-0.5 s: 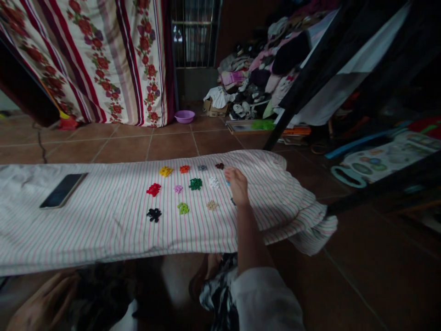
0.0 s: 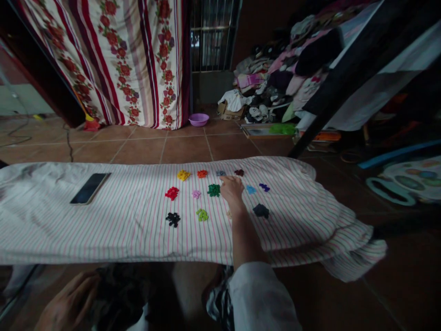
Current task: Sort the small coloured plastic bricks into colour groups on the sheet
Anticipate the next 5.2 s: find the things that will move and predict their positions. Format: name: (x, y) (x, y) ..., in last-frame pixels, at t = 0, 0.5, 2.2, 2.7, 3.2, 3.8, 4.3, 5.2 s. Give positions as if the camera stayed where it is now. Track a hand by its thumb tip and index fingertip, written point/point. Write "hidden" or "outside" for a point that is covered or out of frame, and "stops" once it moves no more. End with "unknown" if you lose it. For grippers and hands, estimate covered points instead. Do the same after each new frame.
left hand: (95, 290)/(98, 281) (82, 296)/(88, 286) (184, 176)/(187, 174) (194, 178)/(194, 178) (187, 175)/(186, 177) (184, 173)/(183, 175) (185, 172)/(184, 174) (181, 183)/(180, 169)
right hand: (225, 186)/(218, 179) (225, 184)/(218, 177) (148, 256)/(154, 254) (145, 250)/(151, 253) (153, 243)/(152, 248) (152, 244)/(151, 247) (149, 244)/(147, 244) (148, 242)/(146, 244)

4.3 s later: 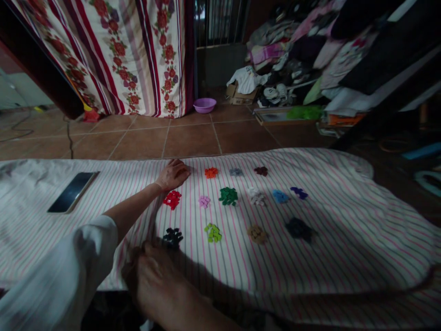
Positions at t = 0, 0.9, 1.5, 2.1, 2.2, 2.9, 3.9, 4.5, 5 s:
left hand: (188, 172)/(187, 174) (183, 187)/(182, 167) (183, 178)/(182, 168) (185, 178)/(185, 170) (185, 175)/(186, 171) (183, 169)/(183, 170) (221, 172)/(216, 172) stops
right hand: (137, 281)/(135, 278) (133, 280)/(132, 282) (133, 278)/(132, 281) (198, 198)/(189, 192) (208, 196)/(199, 188) (204, 200)/(193, 196) (240, 182)/(229, 178) (235, 183)/(224, 179) (247, 180)/(236, 176)

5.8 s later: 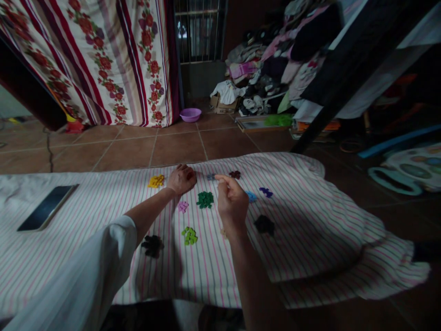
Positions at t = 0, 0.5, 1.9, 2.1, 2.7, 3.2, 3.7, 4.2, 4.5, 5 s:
left hand: (194, 177)/(194, 177) (202, 176)/(204, 171) (218, 177)/(217, 174) (218, 171)/(220, 172) (235, 178)/(236, 174) (241, 179)/(242, 177) (244, 176)/(245, 179) (234, 171)/(235, 174) (225, 171)/(229, 173) (188, 224)/(199, 220)
right hand: (223, 180)/(215, 177) (235, 179)/(226, 175) (262, 181)/(252, 176) (265, 181)/(255, 176) (269, 181)/(259, 177) (271, 181)/(260, 177) (268, 181)/(258, 177) (265, 180)/(256, 177) (264, 180)/(254, 176) (250, 181)/(242, 179)

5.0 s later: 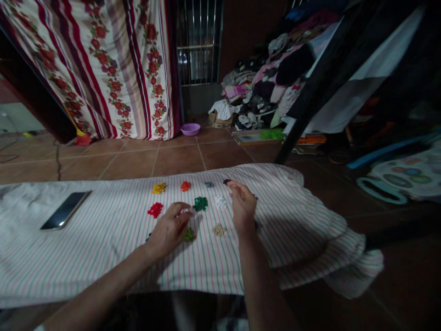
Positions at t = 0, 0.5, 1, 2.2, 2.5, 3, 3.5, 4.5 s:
left hand: (185, 219)/(193, 216) outside/(99, 315) outside (126, 285)/(135, 275) (132, 299)/(143, 276) (141, 287)/(152, 264) (147, 279)/(154, 262) (147, 278)/(154, 262)
right hand: (234, 186)/(229, 185) (212, 224)/(208, 221) (207, 235)/(203, 229) (203, 237)/(202, 230) (175, 237)/(173, 230) (174, 236)/(173, 239) (171, 239)/(168, 237) (240, 224)/(236, 221)

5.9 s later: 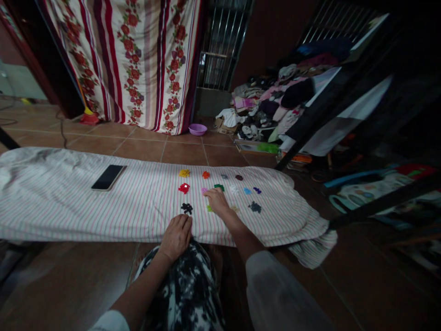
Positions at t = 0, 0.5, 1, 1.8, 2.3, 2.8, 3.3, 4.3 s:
right hand: (209, 196)/(202, 198) (211, 192)/(206, 189) (221, 192)/(214, 188) (244, 205)/(236, 200) (242, 203)/(233, 198) (241, 199)/(233, 196) (236, 193)/(228, 187) (236, 195)/(228, 193)

